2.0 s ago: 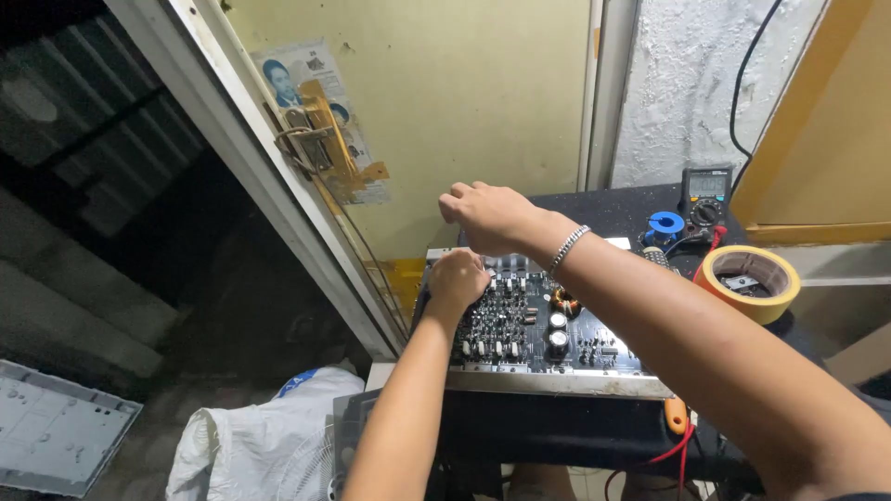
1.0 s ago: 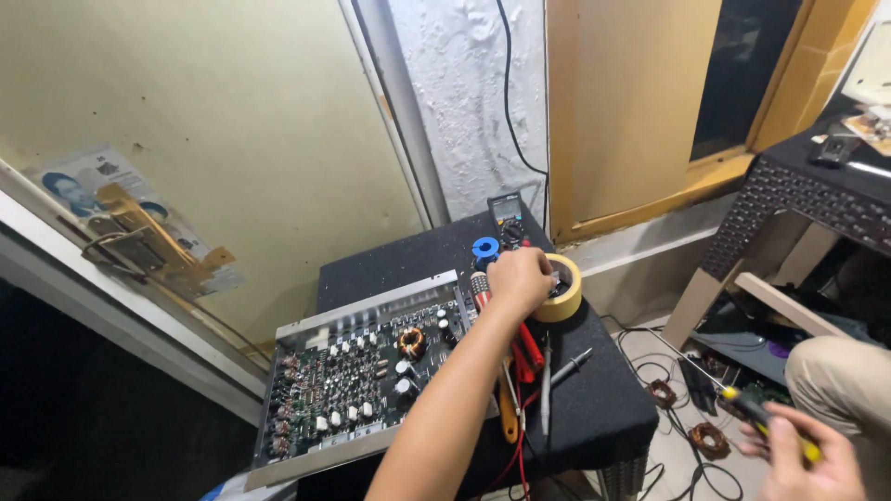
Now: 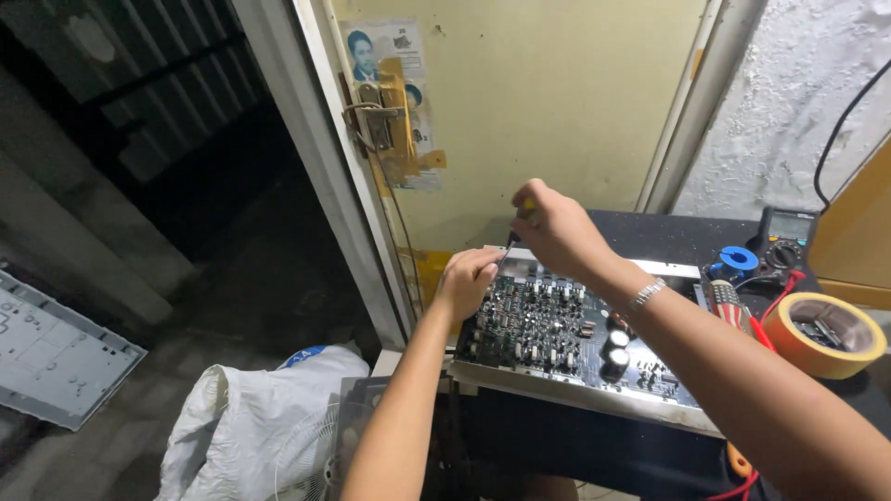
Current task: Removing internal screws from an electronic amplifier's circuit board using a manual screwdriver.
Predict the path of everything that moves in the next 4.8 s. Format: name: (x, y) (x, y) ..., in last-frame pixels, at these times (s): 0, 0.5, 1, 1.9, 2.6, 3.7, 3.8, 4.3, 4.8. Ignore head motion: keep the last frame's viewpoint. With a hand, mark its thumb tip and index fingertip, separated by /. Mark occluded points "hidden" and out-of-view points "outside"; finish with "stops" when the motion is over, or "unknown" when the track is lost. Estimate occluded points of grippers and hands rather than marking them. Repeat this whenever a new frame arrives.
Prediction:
open amplifier with circuit board: (582, 338) (578, 333) (576, 334) (558, 339) (569, 336) (574, 339) stops
yellow and black screwdriver: (518, 227) (502, 226) (502, 226) hidden (481, 231) hidden hidden (517, 256) (576, 245)
left hand: (495, 264)/(504, 251) (497, 255)/(497, 253) (498, 258)/(496, 255) (485, 267)/(480, 288) (485, 265)/(475, 282) (502, 253)/(487, 263) (506, 258)/(492, 261) (500, 276)/(498, 270) (512, 281)/(508, 280)
right hand: (514, 225)/(518, 202) (497, 222)/(500, 203) (497, 222)/(500, 204) (431, 216)/(458, 214) (481, 207)/(467, 202) (460, 227)/(471, 209) (477, 226)/(474, 211) (523, 223)/(507, 209) (598, 224)/(582, 209)

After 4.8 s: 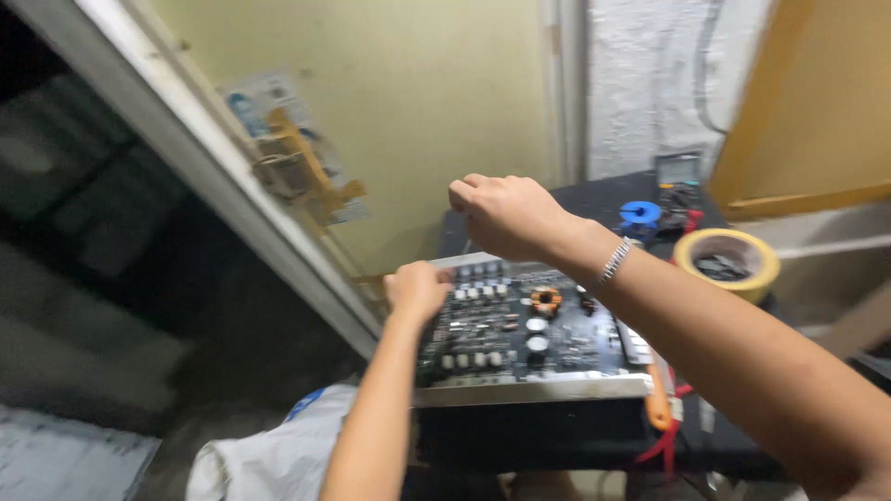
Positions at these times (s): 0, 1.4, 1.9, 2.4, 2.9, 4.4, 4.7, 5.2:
yellow and black screwdriver: (468, 245) (741, 294) (406, 248) (403, 247) (404, 249) (406, 261) (419, 227) (399, 227)
left hand: (448, 286)/(445, 286) (446, 250)/(444, 236) (413, 289)/(421, 292) (408, 288)/(419, 292) (408, 289)/(418, 291) (392, 292)/(407, 304) (393, 302)/(410, 302) (405, 311)/(413, 304)
right hand: (481, 219)/(464, 209) (723, 286)/(731, 264) (403, 241)/(399, 224) (399, 242)/(394, 228) (400, 243)/(395, 229) (397, 240)/(404, 240) (420, 247)/(425, 252) (404, 255)/(402, 259)

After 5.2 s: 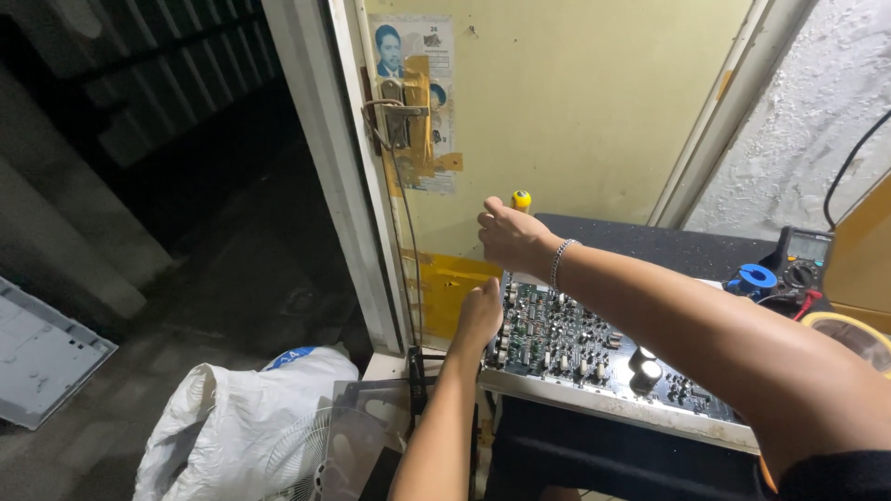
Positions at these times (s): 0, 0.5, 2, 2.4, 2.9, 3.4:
yellow and black screwdriver: (519, 213) (529, 214) (572, 245) (585, 248) (599, 245) (599, 253)
left hand: (492, 298)/(497, 293) (495, 284)/(500, 299) (494, 274)/(499, 294) (498, 272)/(501, 302) stops
right hand: (515, 242)/(510, 245) (514, 246)/(520, 250) (528, 260)/(538, 272) (535, 259)/(543, 270) (545, 257)/(552, 268) (547, 264)/(552, 271)

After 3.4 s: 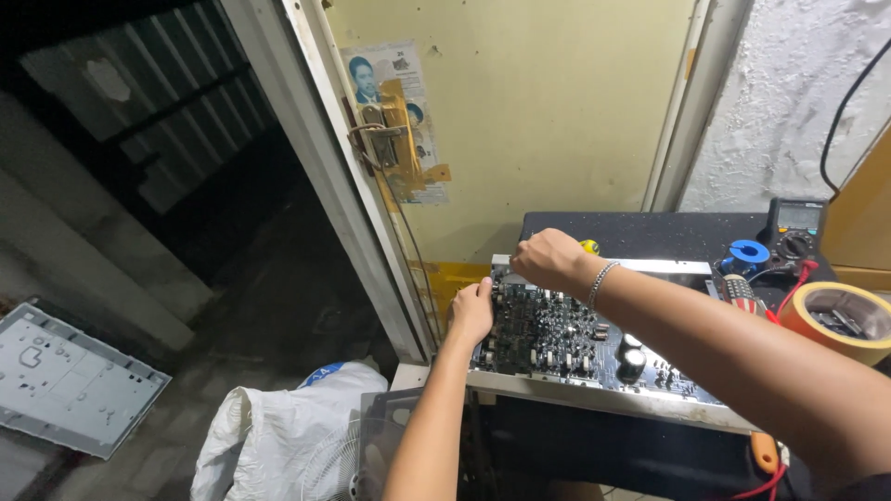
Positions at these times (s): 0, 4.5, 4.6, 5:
open amplifier with circuit board: (606, 341) (592, 327) stops
yellow and black screwdriver: (582, 249) hidden outside (788, 377)
left hand: (488, 277)/(492, 293) (525, 310)/(506, 315) (526, 306)/(511, 312) (521, 303)/(509, 303)

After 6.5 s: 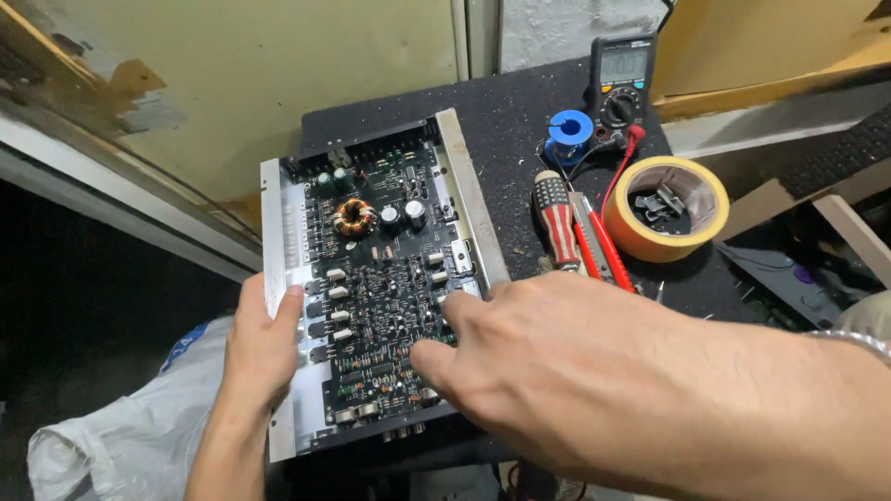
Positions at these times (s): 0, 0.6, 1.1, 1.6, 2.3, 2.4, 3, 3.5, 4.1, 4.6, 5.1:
open amplifier with circuit board: (383, 278) (379, 278) (382, 280) (384, 279) (382, 279) (388, 278) (394, 285) (375, 287) (369, 295) (389, 299) (336, 306)
yellow and black screwdriver: hidden hidden hidden (504, 422) (513, 313) (514, 299) (498, 390) (534, 363) (539, 367) (522, 363) (587, 435)
left hand: (291, 288)/(280, 277) (290, 284)/(279, 270) (302, 293)/(283, 272) (300, 293)/(281, 271) (301, 299)/(285, 280) (301, 298)/(284, 278) (308, 307)/(290, 270) (308, 316)/(293, 250) (292, 324)/(279, 258) (286, 285)/(263, 274) (295, 362)/(200, 391)
right hand: (495, 387)/(478, 371) (446, 377)/(454, 360) (453, 434)/(447, 429) (451, 465)/(483, 451) (408, 398)/(480, 405) (461, 346)/(519, 368) (572, 382)/(594, 393) (560, 385)/(592, 395) (583, 393)/(588, 372) (531, 357)/(564, 344) (585, 473)/(576, 423)

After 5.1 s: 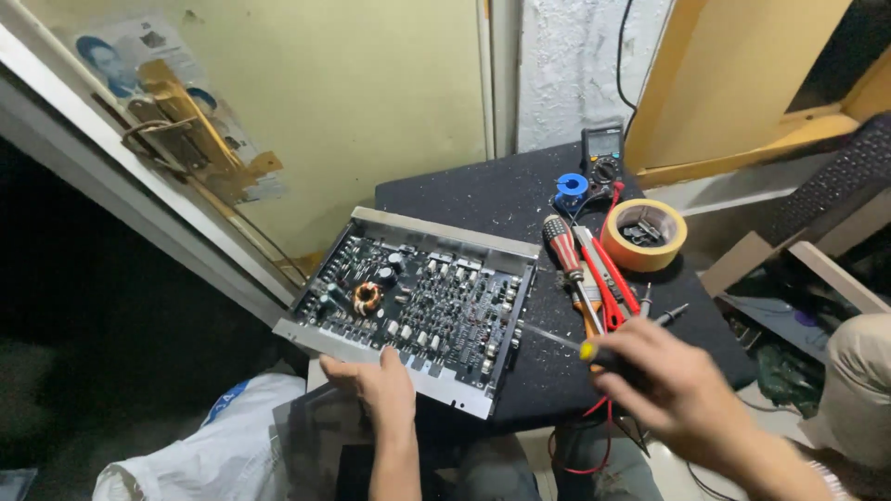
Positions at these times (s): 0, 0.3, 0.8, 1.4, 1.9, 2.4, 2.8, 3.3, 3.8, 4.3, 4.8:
open amplifier with circuit board: (414, 309) (414, 310) (434, 329) (437, 329) (440, 328) (442, 331) (444, 334) (439, 336) stops
yellow and black screwdriver: (599, 355) (627, 424) (710, 374) (535, 212) (517, 198) (508, 203) (505, 212) (500, 215) (523, 215) (574, 229) hidden
screwdriver with stars-and-stripes handle: (565, 257) (565, 257) (565, 257) (565, 257) (565, 257) (565, 257) (565, 257) (565, 257) (565, 257) (565, 257) (556, 208)
left hand: (384, 348)/(317, 367) (434, 402)/(412, 358) (517, 381)/(496, 370) (492, 224)/(499, 216) (503, 232)/(503, 234) (506, 230)/(505, 236) (508, 234)/(505, 239) (507, 232)/(507, 229) (500, 239)/(500, 230) (486, 245)/(492, 233) (476, 242)/(492, 231)
right hand: (599, 379)/(591, 349) (628, 447)/(624, 424) (727, 405)/(711, 366) (546, 213)/(540, 202) (523, 190)/(517, 188) (506, 194)/(509, 193) (497, 213)/(528, 208) (501, 217)/(532, 190) (531, 214)/(559, 198) (575, 257)/(591, 250) (541, 230)/(555, 183)

